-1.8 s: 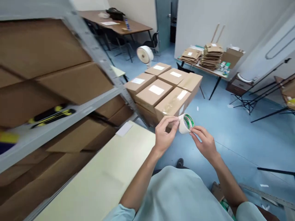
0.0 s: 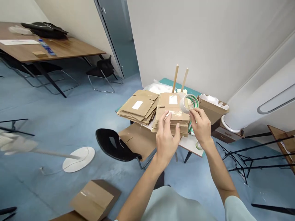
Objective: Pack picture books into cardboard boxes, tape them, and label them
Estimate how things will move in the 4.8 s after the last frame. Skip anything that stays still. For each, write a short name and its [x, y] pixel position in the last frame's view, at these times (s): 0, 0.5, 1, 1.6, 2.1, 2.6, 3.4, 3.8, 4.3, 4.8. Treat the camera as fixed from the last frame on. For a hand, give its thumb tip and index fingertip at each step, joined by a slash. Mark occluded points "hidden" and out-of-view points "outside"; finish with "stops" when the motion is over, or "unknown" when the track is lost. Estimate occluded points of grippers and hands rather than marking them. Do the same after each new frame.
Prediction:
white tape roll with green core: [189, 104] [177, 74] [185, 66] hidden hidden hidden hidden hidden hidden hidden
left hand: [179, 124]/[175, 111] [172, 65]/[178, 70] [170, 58]/[175, 63] [169, 73]/[172, 76] outside unknown
right hand: [191, 114]/[186, 111] [179, 79]/[176, 79] [185, 68]/[184, 69] [187, 72]/[185, 70] [135, 199]/[126, 206] unknown

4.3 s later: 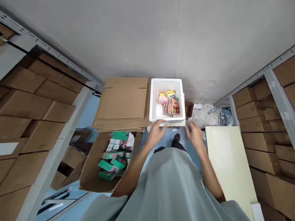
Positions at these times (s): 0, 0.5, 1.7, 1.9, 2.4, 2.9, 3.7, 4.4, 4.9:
pink picture book: [169, 107] [169, 107] [176, 87] [199, 98] [260, 162] [292, 194] outside outside outside
left hand: [166, 125]/[166, 122] [166, 120]/[168, 118] [167, 87]/[165, 94] [189, 95]/[188, 100] [267, 163]/[255, 160] outside/[288, 196] outside/[290, 178] outside/[294, 165] outside
right hand: [186, 126]/[185, 122] [184, 115]/[183, 111] [181, 93]/[181, 96] [200, 105]/[198, 108] [265, 181]/[252, 174] outside/[289, 208] outside outside/[288, 180] outside

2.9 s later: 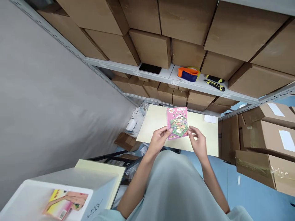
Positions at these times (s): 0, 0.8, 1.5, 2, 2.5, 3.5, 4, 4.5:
pink picture book: [177, 123] [173, 116] [168, 116] [166, 123] [168, 120] [169, 124] [154, 117] [154, 113]
left hand: [174, 129]/[176, 129] [160, 119]/[163, 121] [153, 114]/[156, 110] [153, 116]/[157, 117] [151, 116]/[158, 114] [160, 127]/[162, 124] [144, 118]/[146, 115] [142, 117]/[144, 114]
right hand: [188, 131]/[187, 128] [174, 119]/[174, 116] [164, 121]/[164, 124] [172, 123]/[172, 119] [175, 123]/[174, 118] [166, 121]/[166, 120] [155, 117]/[157, 118] [159, 116]/[159, 116]

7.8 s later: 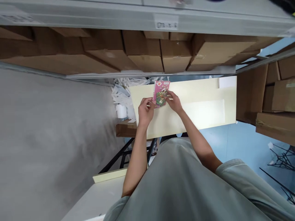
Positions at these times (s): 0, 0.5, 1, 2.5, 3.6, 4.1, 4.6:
pink picture book: [160, 94] [215, 111] [215, 109] [204, 109] stops
black and yellow utility knife: [253, 4] [253, 4] [253, 4] [253, 4] [253, 4] [250, 9] [203, 101]
left hand: [155, 102]/[155, 100] [210, 114]/[209, 116] [209, 113]/[210, 115] [197, 110]/[198, 112] [257, 62]/[263, 52] [219, 85]/[221, 80] [190, 107]/[191, 105]
right hand: [164, 97]/[165, 93] [221, 112]/[219, 111] [222, 110]/[219, 109] [210, 110]/[209, 109] [291, 32]/[286, 22] [273, 24]/[278, 14] [206, 107]/[207, 102]

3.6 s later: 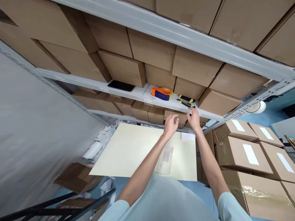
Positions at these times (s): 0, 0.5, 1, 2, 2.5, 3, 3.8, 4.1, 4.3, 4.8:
black and yellow utility knife: [186, 104] [185, 106] [171, 150] [162, 156] [157, 177] [163, 181] [185, 104] [184, 105] [185, 105] [187, 106]
left hand: [177, 119]/[179, 116] [166, 130]/[169, 128] [156, 152]/[158, 151] [160, 147]/[157, 149] [161, 147]/[157, 149] [164, 150]/[162, 147] [181, 107]/[180, 109] [171, 121]/[171, 123] [165, 140]/[166, 140] [170, 153]/[169, 159]
right hand: [187, 112]/[187, 109] [186, 109]/[187, 107] [169, 154]/[172, 150] [159, 159]/[162, 152] [155, 187]/[158, 172] [162, 189]/[166, 180] [188, 107]/[186, 105] [188, 107]/[185, 106] [189, 110]/[187, 106] [175, 160]/[176, 158]

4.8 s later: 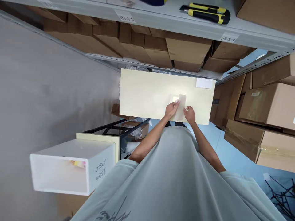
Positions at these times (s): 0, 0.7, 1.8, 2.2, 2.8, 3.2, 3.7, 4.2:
pink picture book: [179, 107] [176, 105] [151, 88] [148, 95] [156, 100] [157, 98] [156, 101] [164, 102]
translucent foam wrapping sheet: [179, 107] [177, 106] [152, 88] [149, 94] [157, 99] [158, 98] [157, 101] [165, 99]
left hand: [179, 102]/[178, 107] [170, 104]/[171, 106] [142, 87]/[148, 87] [151, 94]/[154, 91] [142, 99]/[146, 94] [140, 100]/[142, 97] [140, 100]/[142, 96] [151, 102]/[154, 103]
right hand: [185, 108]/[186, 106] [179, 104]/[183, 104] [156, 86]/[168, 81] [146, 93]/[153, 91] [160, 101]/[166, 101] [160, 103]/[167, 100] [164, 103]/[172, 100] [172, 105]/[175, 105]

